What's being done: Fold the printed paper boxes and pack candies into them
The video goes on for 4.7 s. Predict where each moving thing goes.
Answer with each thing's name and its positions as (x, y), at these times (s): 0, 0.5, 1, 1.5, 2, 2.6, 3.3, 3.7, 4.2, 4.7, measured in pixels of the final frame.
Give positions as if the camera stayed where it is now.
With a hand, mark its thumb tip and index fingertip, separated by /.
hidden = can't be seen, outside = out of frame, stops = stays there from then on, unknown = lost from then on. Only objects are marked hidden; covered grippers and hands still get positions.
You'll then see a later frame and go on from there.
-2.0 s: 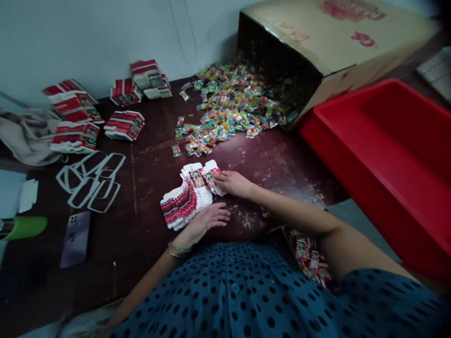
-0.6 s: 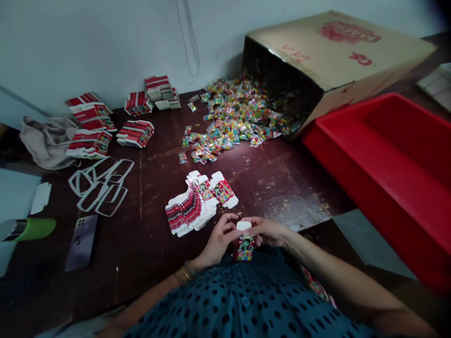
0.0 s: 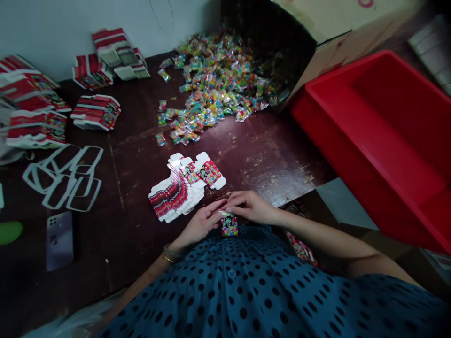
red printed candy box: (229, 224) (207, 228) (204, 193) (211, 204) (210, 200) (255, 210) hidden hidden hidden hidden
red printed candy box: (210, 172) (210, 172) (210, 172) (210, 172) (210, 172) (210, 172) (209, 172) (222, 171) (228, 177) (242, 209)
clear packet of colorful candy: hidden (189, 137) (204, 178) hidden hidden hidden hidden hidden hidden hidden
left hand: (223, 213)/(226, 200) (200, 237)/(213, 217) (209, 198)/(211, 187) (214, 205)/(216, 196) (211, 190)/(219, 190) (229, 210)/(236, 200) (208, 191)/(213, 185) (217, 195)/(216, 186) unknown
right hand: (228, 212)/(222, 214) (200, 151)/(188, 141) (206, 178)/(209, 173) (211, 197)/(208, 198) (214, 192)/(207, 195) (253, 203)/(244, 203) (218, 181)/(217, 180) (218, 188)/(215, 174) (227, 186)/(224, 182) (230, 210)/(225, 206)

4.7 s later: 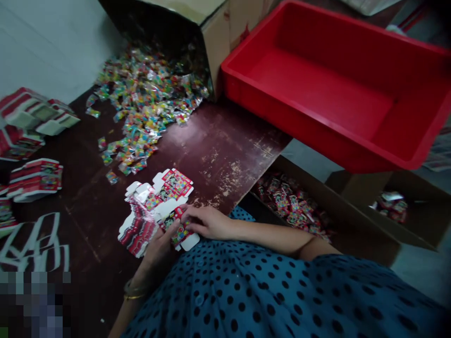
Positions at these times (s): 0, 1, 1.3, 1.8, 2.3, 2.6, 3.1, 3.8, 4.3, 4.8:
red printed candy box: (178, 226) (215, 225) (194, 250) (148, 272) (127, 280) (91, 293) (72, 264) (82, 277) (105, 270) (121, 260)
clear packet of colorful candy: (112, 177) (112, 177) (112, 177) (112, 177) (112, 177) (110, 183) (113, 218) hidden hidden hidden
left hand: (180, 220)/(183, 214) (206, 224)/(188, 212) (198, 239)/(197, 230) (180, 243)/(185, 218) (172, 261)/(172, 228) (147, 276)/(154, 255) (127, 238)/(133, 223) (147, 241)/(149, 222) (162, 240)/(161, 219) (152, 227)/(174, 219)
right hand: (187, 225)/(180, 223) (210, 203)/(210, 205) (200, 228)/(198, 224) (177, 239)/(179, 240) (138, 210)/(140, 210) (110, 189)/(105, 189) (95, 224)/(102, 225) (128, 230)/(124, 233) (145, 228)/(144, 233) (157, 226)/(155, 218)

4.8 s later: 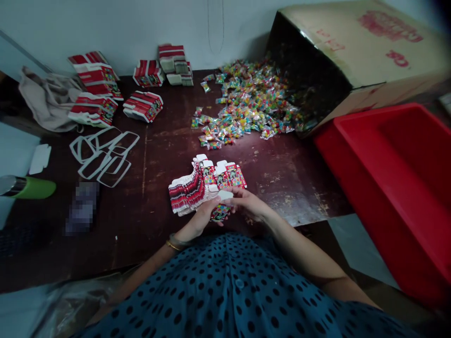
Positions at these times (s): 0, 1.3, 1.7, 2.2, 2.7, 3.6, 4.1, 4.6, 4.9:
red printed candy box: (235, 176) (237, 171) (229, 196) (233, 217) (232, 213) (232, 222) (228, 227) (219, 209) (214, 198)
clear packet of colorful candy: hidden hidden hidden hidden hidden hidden hidden (227, 138) (245, 149)
left hand: (219, 197)/(229, 202) (231, 200)/(238, 201) (238, 192)/(240, 185) (243, 222)/(244, 218) (238, 209)/(235, 204) (231, 217)/(229, 202) (230, 227)/(231, 207) unknown
right hand: (225, 199)/(220, 191) (247, 184)/(241, 181) (246, 205)/(243, 203) (236, 211)/(238, 212) (237, 205)/(239, 196) (232, 219)/(226, 215) (233, 225)/(222, 222) (227, 142)/(224, 135) (245, 155)/(243, 154)

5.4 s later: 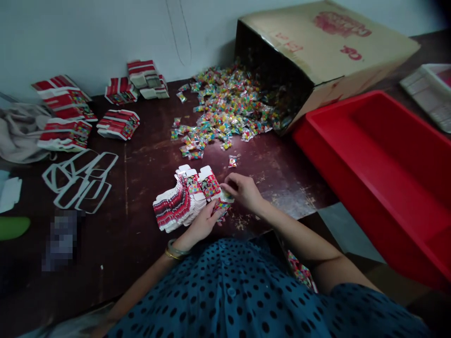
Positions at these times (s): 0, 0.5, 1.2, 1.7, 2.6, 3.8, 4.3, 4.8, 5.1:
red printed candy box: (223, 204) (215, 210) (216, 217) hidden hidden hidden hidden hidden hidden
red printed candy box: (209, 185) (209, 185) (209, 185) (209, 185) (210, 220) (218, 242) (210, 242) (220, 208) (220, 213)
left hand: (226, 208)/(227, 204) (209, 202)/(222, 208) (222, 217)/(227, 206) (224, 227)/(229, 223) (221, 229)/(224, 225) (213, 232)/(217, 215) (207, 245)/(217, 224) (225, 218)/(224, 207) (229, 222)/(228, 207)
right hand: (221, 190)/(226, 192) (224, 201)/(221, 199) (221, 213)/(212, 207) (232, 206)/(224, 201) (210, 224)/(213, 222) (214, 228)/(212, 232) (225, 185)/(220, 180) (232, 202)/(232, 199) (227, 205)/(223, 204)

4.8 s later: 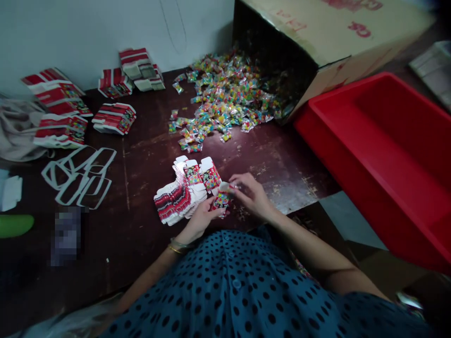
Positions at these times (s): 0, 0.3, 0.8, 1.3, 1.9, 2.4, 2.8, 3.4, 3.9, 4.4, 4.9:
red printed candy box: (210, 177) (210, 177) (210, 177) (210, 177) (210, 177) (210, 177) (210, 177) (210, 177) (216, 180) (215, 180) (220, 176)
left hand: (226, 209)/(225, 198) (231, 214)/(229, 199) (220, 196)/(228, 194) (223, 201)/(228, 198) (223, 206)/(228, 196) (225, 206)/(229, 194) (226, 206)/(230, 198) (228, 219)/(233, 212) (216, 213)/(222, 212) (219, 214)/(225, 212) (218, 212)/(223, 207)
right hand: (233, 193)/(233, 190) (228, 196)/(224, 196) (232, 199)/(228, 194) (226, 201)/(217, 198) (226, 200)/(220, 195) (228, 197)/(221, 195) (231, 196)/(224, 195) (256, 209)/(257, 210) (217, 185)/(216, 174) (218, 182)/(222, 178) (220, 183)/(218, 175)

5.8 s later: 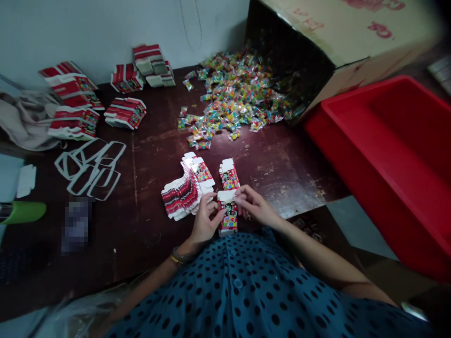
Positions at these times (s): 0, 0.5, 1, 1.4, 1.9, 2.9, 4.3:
red printed candy box: (228, 212) (231, 230) (230, 228) (226, 229) (201, 223) (212, 205) (225, 209)
left hand: (226, 210)/(218, 195) (230, 220)/(228, 201) (228, 229)/(232, 216) (224, 225)/(222, 202) (203, 233)/(208, 221) (209, 195)/(220, 195) (226, 205)/(230, 196)
right hand: (236, 203)/(235, 198) (231, 225)/(228, 222) (227, 214)/(224, 214) (227, 226)/(217, 225) (206, 147)/(202, 144) (222, 191)/(217, 189) (227, 197)/(221, 195)

